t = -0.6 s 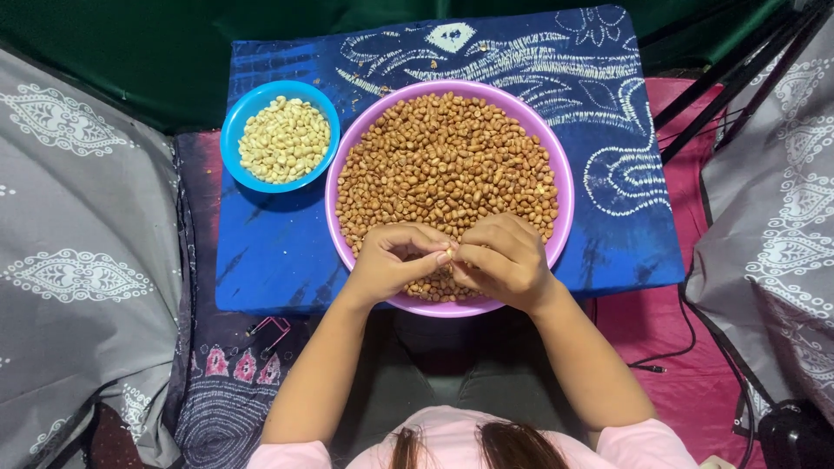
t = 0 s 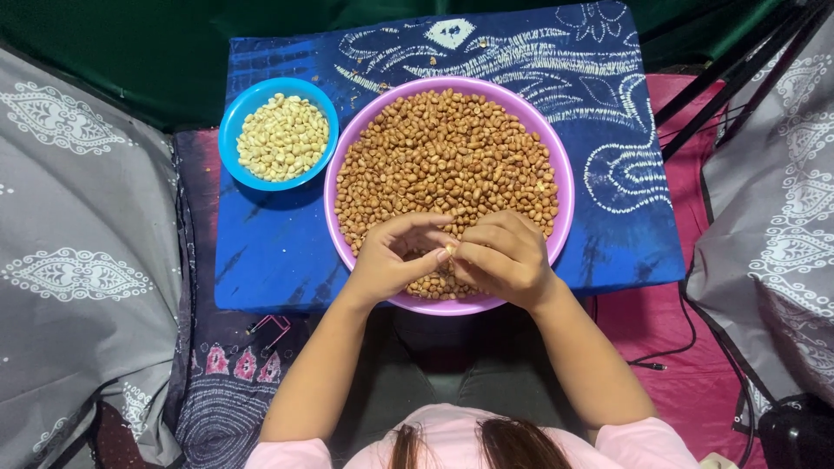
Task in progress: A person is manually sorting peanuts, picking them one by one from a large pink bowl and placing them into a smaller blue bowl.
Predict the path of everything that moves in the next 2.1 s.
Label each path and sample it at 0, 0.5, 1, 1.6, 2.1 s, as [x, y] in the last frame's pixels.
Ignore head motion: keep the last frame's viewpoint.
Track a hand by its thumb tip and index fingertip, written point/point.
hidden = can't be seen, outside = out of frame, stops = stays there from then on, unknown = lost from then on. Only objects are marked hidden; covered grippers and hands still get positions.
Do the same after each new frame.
left hand: [449, 259]/[451, 226] [445, 253]/[447, 239] [446, 255]/[443, 241] [440, 243]/[447, 235] [438, 282]/[435, 268]

